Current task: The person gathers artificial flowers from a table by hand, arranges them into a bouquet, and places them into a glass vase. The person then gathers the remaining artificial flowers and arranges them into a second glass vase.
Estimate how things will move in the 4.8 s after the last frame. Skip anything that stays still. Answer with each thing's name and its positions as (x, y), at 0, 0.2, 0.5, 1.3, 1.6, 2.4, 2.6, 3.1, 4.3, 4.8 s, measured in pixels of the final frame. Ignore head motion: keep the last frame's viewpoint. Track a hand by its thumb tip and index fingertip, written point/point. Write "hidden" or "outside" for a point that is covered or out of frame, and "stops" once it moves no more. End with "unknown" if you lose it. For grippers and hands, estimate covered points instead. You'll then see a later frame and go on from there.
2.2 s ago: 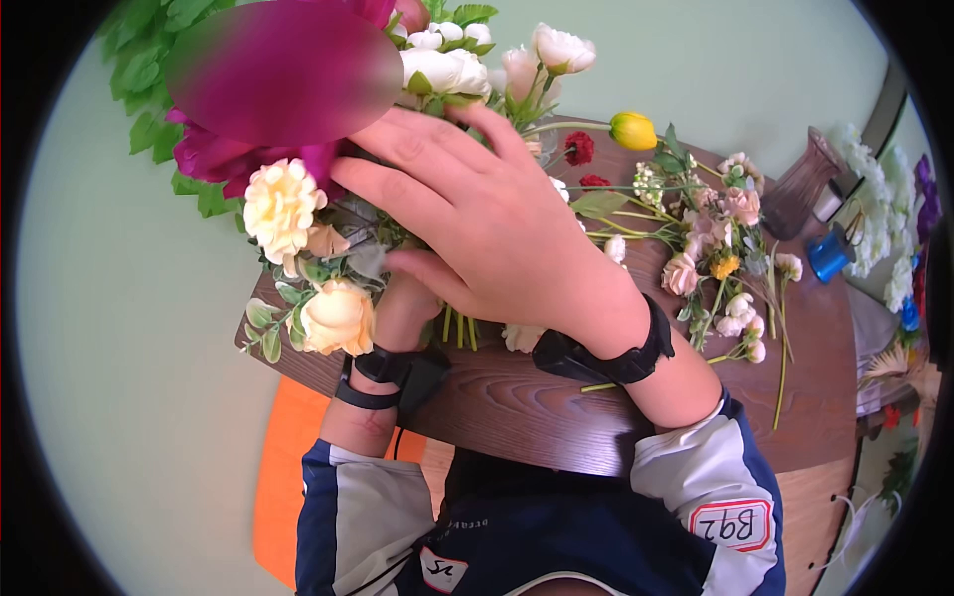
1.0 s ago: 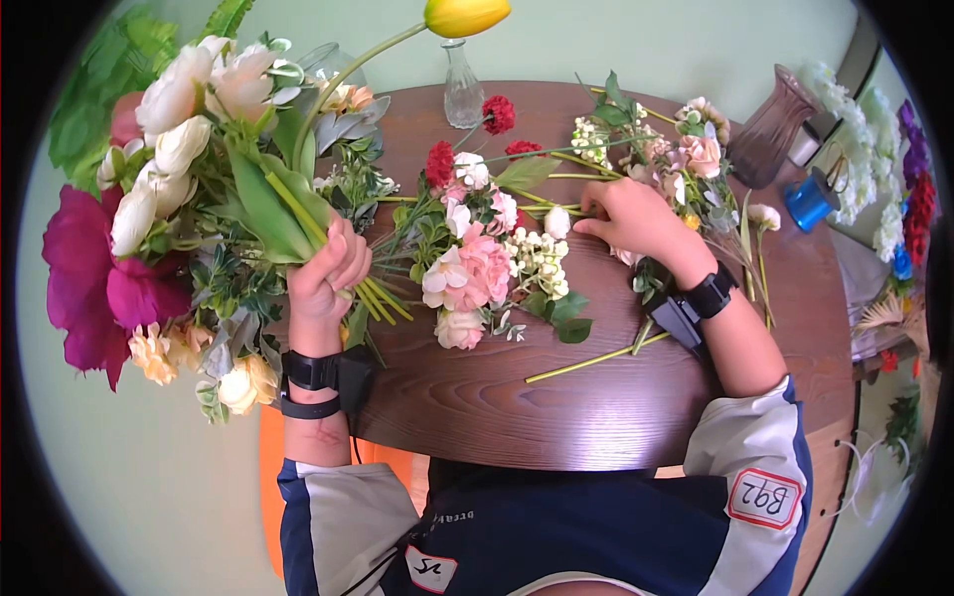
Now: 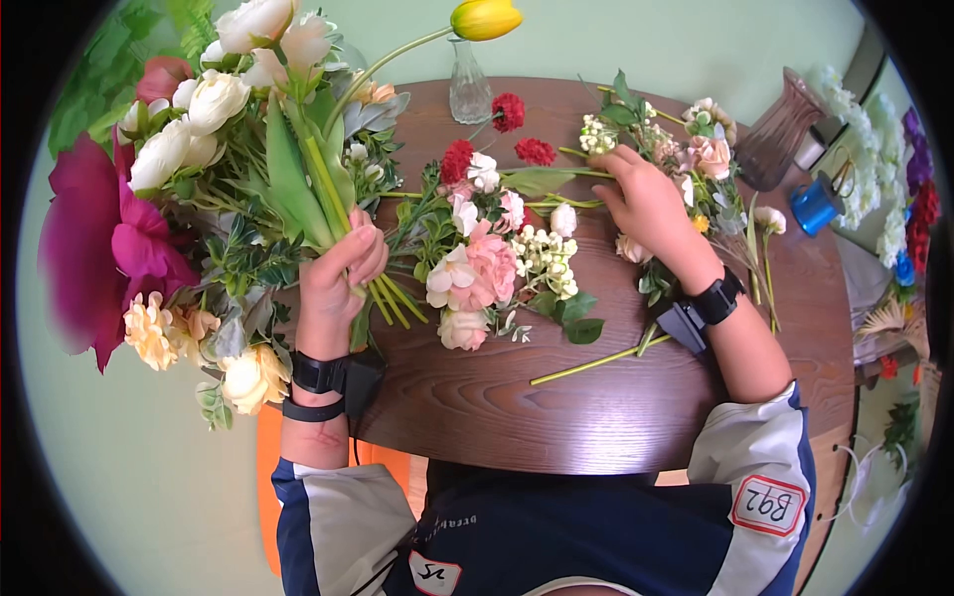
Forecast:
large mixed bouquet with magenta peony: (238, 194) (234, 186) (235, 185) (246, 171) (241, 175) (242, 185) (237, 179) (262, 194) (250, 191) (250, 189)
red carnation stem: (456, 161) (439, 180) (463, 22) outside (514, 114) (499, 117) (499, 117) hidden hidden hidden
white berry sprig with leaves: (602, 128) (602, 128) (602, 128) (602, 128) (602, 128) (602, 128) (602, 128) hidden outside (404, 35)
left hand: (366, 224)/(357, 231) (363, 216)/(354, 223) (356, 211)/(354, 210) (360, 211)/(360, 207) (364, 214)/(362, 212) (370, 219)/(364, 219) (375, 218)/(364, 221) (396, 290)/(391, 261) (386, 258)/(395, 235) (375, 254)/(391, 237)
right hand: (604, 179)/(596, 148) (604, 179)/(598, 170) (705, 112)/(686, 80) (649, 127)/(632, 128) (649, 150)/(651, 146) (687, 138)/(694, 100) (646, 153)/(638, 122) (649, 147)/(652, 148) (338, 190)/(335, 168) (351, 173)/(326, 176)

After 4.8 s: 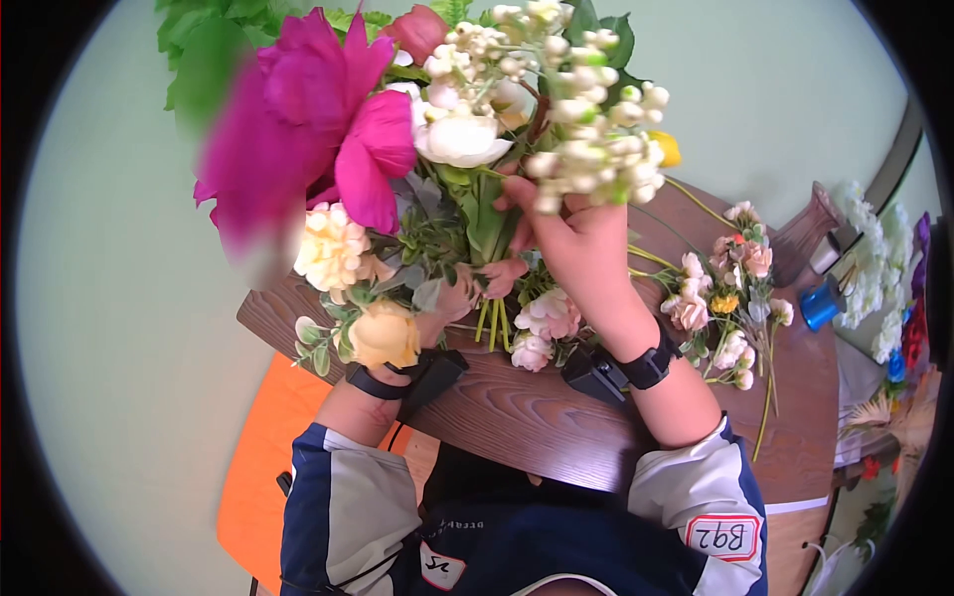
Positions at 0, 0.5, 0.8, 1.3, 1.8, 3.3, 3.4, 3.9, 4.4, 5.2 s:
large mixed bouquet with magenta peony: (402, 171) (400, 170) (399, 171) (412, 177) (415, 183) (455, 157) (455, 157) (465, 176) (399, 148) (395, 153)
white berry sprig with leaves: (566, 104) (683, 117) (547, 74) (598, 80) (571, 64) hidden hidden hidden (484, 55) (458, 54)
left hand: (501, 262)/(509, 255) (487, 232)/(514, 247) (445, 254)/(457, 262) (482, 209)/(486, 228) (424, 104)/(425, 128) (459, 292)/(455, 278) (457, 296)/(450, 277) (456, 314)/(466, 294) (452, 288)/(467, 264) (475, 217)/(477, 220)
right hand: (528, 194)/(510, 189) (582, 164)/(560, 158) (516, 157)/(506, 150) (552, 157)/(560, 149) (537, 188)/(552, 156) (545, 187)/(550, 149) (554, 184)/(558, 160) (578, 215)/(583, 131) (458, 341)/(378, 268) (616, 361)/(577, 305)

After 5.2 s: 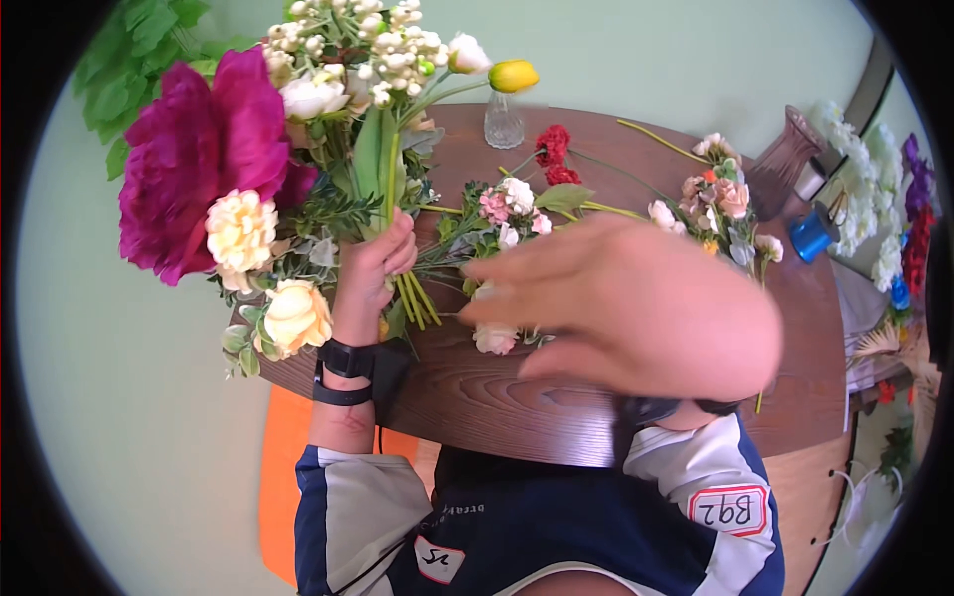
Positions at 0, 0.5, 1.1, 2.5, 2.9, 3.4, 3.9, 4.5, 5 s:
large mixed bouquet with magenta peony: (306, 171) (222, 206) (287, 177) (307, 183) (308, 186) (321, 178) (321, 177) (322, 144) (704, 74)
white berry sprig with leaves: (362, 45) (199, 94) (323, 52) (396, 45) (400, 45) (417, 36) (396, 20) outside hidden
white berry sprig with leaves: (563, 285) (563, 285) (577, 264) (443, 351) (471, 321) (562, 30) (411, 122) (451, 150) (860, 175)
left hand: (401, 214)/(404, 216) (323, 199)/(332, 225) (396, 209)/(393, 236) (414, 215)/(409, 241) (423, 219)/(422, 235) (409, 218)/(424, 226) (428, 244)/(424, 238) (434, 247)/(445, 225) (697, 192)/(697, 197)
right hand: (549, 362)/(492, 308) (664, 249)/(646, 209) (597, 262)/(585, 237) (523, 326)/(479, 273) (558, 290)/(545, 273) (462, 116)/(450, 101) (406, 187)/(395, 159) (461, 201)/(459, 142) (760, 174)/(761, 136)

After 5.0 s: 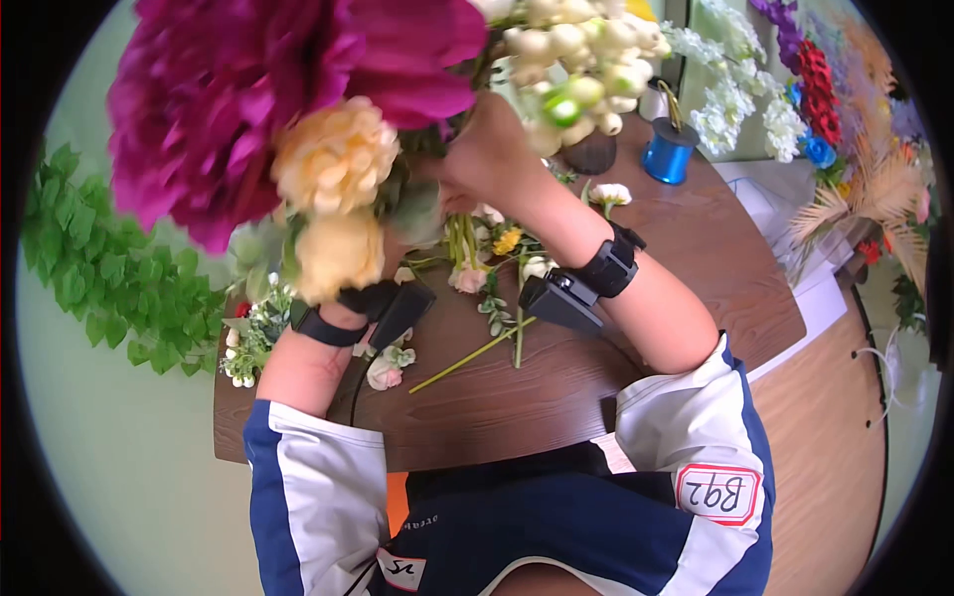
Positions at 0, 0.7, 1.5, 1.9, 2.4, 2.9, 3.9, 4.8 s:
large mixed bouquet with magenta peony: (365, 119) outside (720, 63) (646, 62) (472, 62) (216, 186) (266, 193) (334, 165)
white berry sprig with leaves: hidden hidden hidden hidden outside (107, 259) hidden hidden
white berry sprig with leaves: (581, 67) outside (758, 34) (778, 75) (550, 133) (205, 332) (368, 79) hidden
purple ribbed glass vase: (590, 152) (594, 106) (574, 110) (518, 104) (490, 119) (457, 139) stops
left hand: (451, 195)/(449, 199) (597, 66)/(591, 55) (592, 83)/(578, 74) (523, 114)/(522, 106) (459, 207)/(462, 159) (294, 276)/(329, 183) (296, 265)/(283, 254) (366, 229)/(319, 222)
right hand: (404, 174)/(413, 135) outside (701, 131)/(697, 95) (610, 130)/(612, 92) (499, 113)/(524, 79) (273, 193)/(300, 155) (273, 250)/(264, 229) (328, 239)/(324, 232)

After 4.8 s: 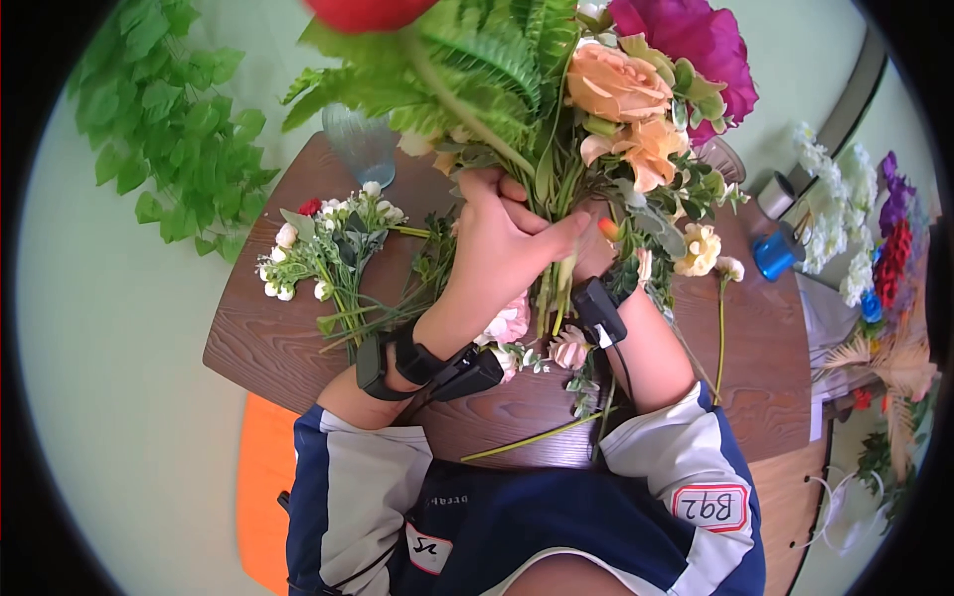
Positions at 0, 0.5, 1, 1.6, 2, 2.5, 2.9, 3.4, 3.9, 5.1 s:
large mixed bouquet with magenta peony: (574, 127) (563, 131) (552, 126) (472, 151) (439, 143) (383, 196) (280, 142) (200, 173) (123, 227) (250, 189)
white berry sprig with leaves: hidden hidden hidden hidden (529, 28) (377, 34) hidden hidden hidden (196, 40)
white berry sprig with leaves: hidden hidden hidden (642, 105) (612, 110) (601, 167) (392, 5) (247, 19) hidden (435, 28)
pink rose and hydrangea bunch: (641, 268) (641, 268) (641, 268) (641, 268) (641, 268) (641, 268) (633, 275) (627, 280) (667, 156) (658, 94)
left hand: (576, 218)/(506, 174) (571, 205)/(550, 204) (572, 219)/(549, 187) (460, 217)/(469, 188) (432, 186)/(445, 150) (394, 161)/(416, 119) (365, 174)/(383, 128) (267, 167)/(263, 142) (154, 205)/(155, 185) (321, 198)/(353, 160)
right hand: (532, 207)/(514, 190) (571, 222)/(518, 203) (566, 211)/(507, 195) (515, 251)/(506, 210) (461, 251)/(455, 220) (461, 241)/(487, 186) (545, 278)/(567, 223) (667, 348)/(679, 327) (728, 236)/(732, 219) (692, 186)/(699, 167)

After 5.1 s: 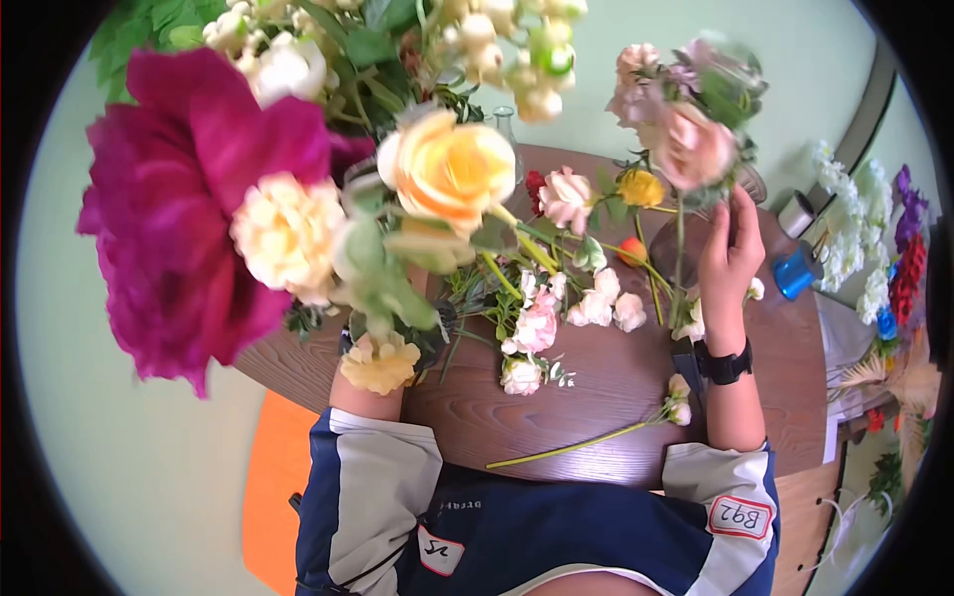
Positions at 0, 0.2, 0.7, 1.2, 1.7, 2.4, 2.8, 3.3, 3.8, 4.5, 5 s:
large mixed bouquet with magenta peony: (320, 179) (359, 181) (410, 197) (539, 263) (572, 247) (530, 218) (553, 183) (647, 11) (765, 64) (745, 137) (732, 147)
white berry sprig with leaves: (276, 27) (308, 20) (359, 33) (529, 82) (585, 41) (556, 60) hidden hidden hidden (802, 68) (784, 67)
white berry sprig with leaves: (507, 48) (532, 61) (562, 65) (659, 198) hidden hidden hidden hidden hidden hidden (799, 148)
pink rose and hydrangea bunch: (689, 116) (707, 103) (738, 176) (725, 219) (751, 284) (613, 172) (660, 120) (770, 97) (840, 93) (807, 194) (796, 187)
left hand: (394, 194)/(422, 162) (452, 191)/(476, 164) (481, 202)/(499, 179) (555, 230)/(561, 211) (576, 257)/(575, 238) (573, 271)/(572, 257) (595, 247)/(596, 229) (589, 2)/(596, 5) (767, 95)/(764, 82) (729, 120)/(736, 98) (692, 123)/(707, 96)
right hand: (720, 204)/(726, 186) (736, 199)/(746, 181) (687, 242)/(686, 220) (611, 276)/(609, 258) (594, 282)/(615, 255) (560, 307)/(593, 271) (598, 292)/(594, 247) (752, 70)/(743, 45) (763, 146)/(757, 110) (742, 193)/(748, 166) (731, 189)/(742, 162)

